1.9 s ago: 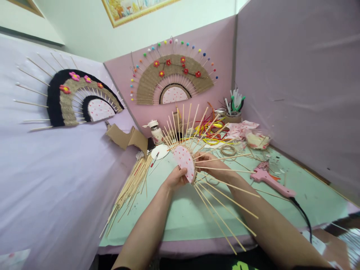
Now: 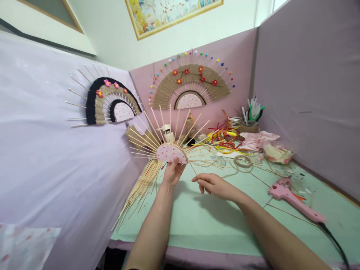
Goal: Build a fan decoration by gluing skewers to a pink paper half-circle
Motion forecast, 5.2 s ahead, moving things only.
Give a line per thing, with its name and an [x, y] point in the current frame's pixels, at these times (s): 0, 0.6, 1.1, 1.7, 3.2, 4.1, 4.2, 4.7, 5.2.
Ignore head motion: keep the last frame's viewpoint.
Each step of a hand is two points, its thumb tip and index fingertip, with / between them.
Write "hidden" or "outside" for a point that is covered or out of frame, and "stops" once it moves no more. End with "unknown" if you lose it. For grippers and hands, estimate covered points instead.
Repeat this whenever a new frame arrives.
strand of jute twine: [197, 175] [232, 170] [237, 169] [229, 174] [194, 180] [234, 174] [234, 174] [233, 173] [218, 160]
right hand: [196, 181]/[192, 184] [232, 151]/[233, 148] [240, 146]/[241, 144] [223, 153]/[223, 154] [198, 185]/[198, 187] [232, 154]/[232, 149] [235, 153]/[235, 148] [233, 151]/[232, 150] [217, 160]/[218, 163]

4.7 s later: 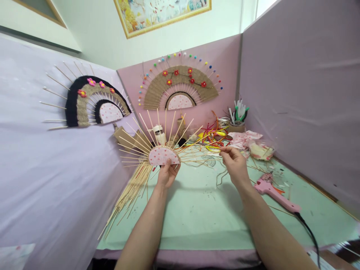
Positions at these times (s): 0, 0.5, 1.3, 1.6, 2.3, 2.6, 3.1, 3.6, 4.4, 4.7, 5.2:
pink paper half-circle fan with skewers: [164, 155] [162, 156] [172, 156] [173, 157] [179, 158] [181, 159] [183, 160] [187, 162] [189, 164] [190, 166] [191, 167]
strand of jute twine: [222, 172] [207, 160] [196, 182] [198, 181] [200, 182] [202, 182] [204, 183] [207, 184] [208, 185] stops
left hand: [170, 157]/[170, 155] [169, 157]/[168, 155] [177, 160]/[180, 157] [175, 159]/[184, 160] [182, 160]/[189, 163] [184, 160]/[190, 164] [187, 163]/[192, 168] [190, 167]/[194, 171] [191, 169]/[195, 172] [192, 170]/[196, 175] [191, 172]/[195, 176]
right hand: [221, 151]/[220, 150] [206, 160]/[207, 163] [204, 186]/[196, 180] [207, 177]/[197, 174] [197, 169]/[197, 169] [196, 171]/[198, 170] [196, 171]/[199, 173] [197, 172]/[199, 172] [200, 170]/[203, 171] stops

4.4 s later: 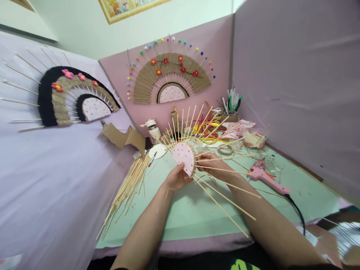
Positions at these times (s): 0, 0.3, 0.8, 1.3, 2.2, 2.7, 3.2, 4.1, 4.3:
pink paper half-circle fan with skewers: [183, 157] [185, 159] [186, 160] [182, 156] [177, 154] [177, 153] [179, 154] [181, 156] [182, 157]
strand of jute twine: [203, 176] [204, 176] [204, 177] [202, 176] [196, 178] [198, 178] [198, 176] stops
left hand: [186, 162]/[190, 165] [187, 163]/[191, 168] [186, 165]/[190, 169] [183, 160]/[189, 162] [180, 157]/[185, 157] [180, 157]/[188, 162] [182, 157]/[188, 160] [182, 158]/[190, 163] [182, 159]/[189, 164]

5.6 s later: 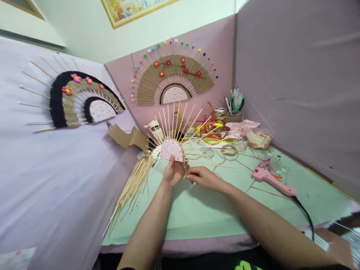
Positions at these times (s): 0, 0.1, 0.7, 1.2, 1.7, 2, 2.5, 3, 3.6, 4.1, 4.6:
pink paper half-circle fan with skewers: [172, 150] [172, 150] [176, 151] [178, 153] [174, 151] [173, 150] [172, 150] [171, 150] [180, 155] [176, 152] [173, 150]
strand of jute twine: [187, 173] [187, 173] [194, 161] [197, 160] [202, 159] [217, 167] [225, 157] [223, 155] [200, 150] [195, 156] [193, 155]
left hand: [174, 152]/[182, 155] [174, 152]/[182, 156] [178, 154]/[185, 155] [181, 157]/[187, 153] [177, 155]/[182, 150] [176, 154]/[180, 150] [175, 155]/[179, 151] [175, 154]/[179, 150] [184, 159]/[191, 159] [177, 155]/[186, 152] [175, 154]/[183, 150]
right hand: [187, 177]/[190, 183] [187, 176]/[191, 182] [196, 159]/[197, 165] [196, 158]/[199, 164] [201, 159]/[203, 163] [220, 168]/[222, 173] [234, 153]/[234, 157] [230, 152]/[230, 155] [190, 140]/[192, 144] [191, 149]/[192, 152] [192, 154]/[193, 153]

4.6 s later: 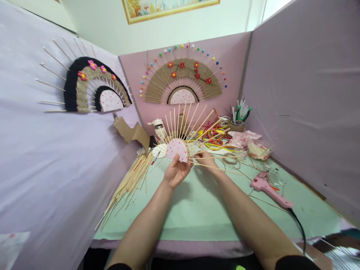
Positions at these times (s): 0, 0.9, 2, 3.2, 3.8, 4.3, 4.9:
strand of jute twine: [195, 157] [191, 159] [193, 158] [196, 157] [196, 160] [206, 157] [212, 156]
left hand: [179, 154]/[187, 151] [181, 154]/[183, 154] [180, 154]/[188, 155] [181, 155]/[189, 156] [180, 155]/[184, 149] [174, 152]/[177, 147] [175, 153]/[177, 148]
right hand: [194, 156]/[195, 156] [188, 159]/[190, 161] [191, 158]/[193, 159] [193, 153]/[195, 156] [194, 154]/[195, 155] [211, 145]/[210, 148] [231, 142]/[228, 143]

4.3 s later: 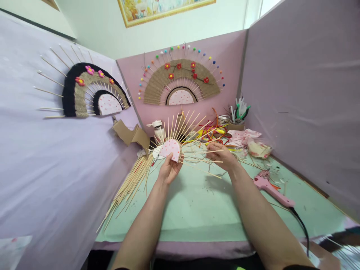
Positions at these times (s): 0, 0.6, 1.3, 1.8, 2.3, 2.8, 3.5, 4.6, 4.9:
pink paper half-circle fan with skewers: [170, 149] [171, 150] [184, 156] [182, 158] [181, 157] [179, 156] [171, 153] stops
left hand: [173, 153]/[176, 148] [174, 154]/[176, 149] [185, 161]/[191, 158] [184, 162]/[189, 156] [182, 163]/[189, 158] [181, 162]/[186, 157] [176, 157]/[180, 153] stops
right hand: [209, 145]/[209, 148] [229, 141]/[226, 142] [200, 146]/[201, 142] [202, 145]/[203, 142] [205, 143]/[206, 140] [209, 142]/[212, 140] [225, 137]/[225, 138] [232, 135]/[231, 138] [232, 134]/[231, 140]

